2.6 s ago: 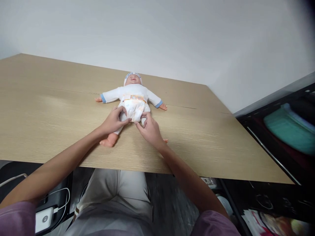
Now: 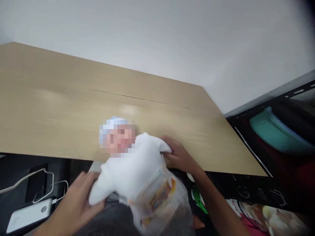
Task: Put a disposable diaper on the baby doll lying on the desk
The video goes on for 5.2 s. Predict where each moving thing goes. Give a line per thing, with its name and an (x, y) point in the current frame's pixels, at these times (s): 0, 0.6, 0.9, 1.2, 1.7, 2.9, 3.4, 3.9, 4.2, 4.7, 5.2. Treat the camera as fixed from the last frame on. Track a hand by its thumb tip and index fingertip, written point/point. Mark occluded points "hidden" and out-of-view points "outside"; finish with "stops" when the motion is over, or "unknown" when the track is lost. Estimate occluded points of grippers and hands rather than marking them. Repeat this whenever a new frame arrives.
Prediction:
baby doll in white outfit: (143, 177) (115, 216) (118, 229) (120, 231) (120, 231) (119, 216) (108, 234) (111, 233) outside (109, 229) outside
white disposable diaper: (160, 203) outside hidden hidden hidden outside outside outside stops
left hand: (102, 197)/(103, 181) outside/(85, 231) outside/(115, 211) (137, 235)/(139, 222) outside (156, 235)/(157, 211) outside/(149, 229) outside outside (83, 235)/(85, 224) outside/(71, 228)
right hand: (157, 151)/(152, 143) (135, 188)/(132, 183) (140, 204)/(140, 205) (140, 195)/(141, 200) (133, 219)/(127, 206) outside unknown

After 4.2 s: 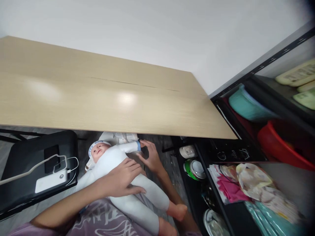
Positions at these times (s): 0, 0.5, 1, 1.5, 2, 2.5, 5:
baby doll in white outfit: (118, 174) (116, 174) (117, 183) (134, 149) (130, 121) (129, 94) (131, 73)
white disposable diaper: (122, 138) (122, 138) (122, 138) (122, 138) (122, 138) (122, 138) (133, 154)
left hand: (147, 195)/(146, 179) (98, 174)/(98, 169) (90, 193)/(88, 177) (107, 146)/(106, 132) (110, 115)/(101, 112) (113, 92)/(106, 90) (123, 174)/(122, 156)
right hand: (138, 153)/(140, 142) (119, 150)/(120, 145) (125, 152)/(123, 145) (154, 133)/(156, 129) (151, 117)/(153, 113) (145, 94)/(147, 93) (137, 175)/(140, 169)

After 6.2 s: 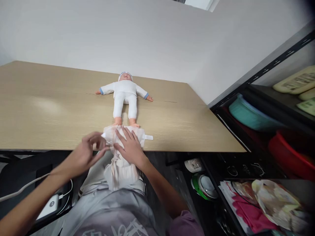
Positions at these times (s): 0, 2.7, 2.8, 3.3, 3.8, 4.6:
baby doll in white outfit: (125, 91) (121, 89) stops
white disposable diaper: (124, 152) (123, 112) (123, 112) (123, 112) (124, 113) (126, 96)
left hand: (107, 148)/(106, 135) (114, 110)/(117, 108) (110, 117)/(115, 113) (107, 116)/(117, 117) (116, 120)/(119, 114) (123, 84)/(119, 89)
right hand: (114, 144)/(115, 130) (138, 109)/(134, 109) (140, 112)/(135, 113) (143, 111)/(136, 115) (134, 120)/(130, 114) (133, 88)/(133, 92)

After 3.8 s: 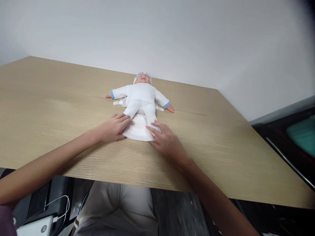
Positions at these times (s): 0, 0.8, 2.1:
white disposable diaper: (139, 127) (142, 104) (140, 115)
left hand: (128, 135)/(132, 126) (140, 88)/(134, 94) (156, 115)/(154, 106)
right hand: (151, 137)/(146, 128) (152, 93)/(150, 97) (159, 115)/(164, 117)

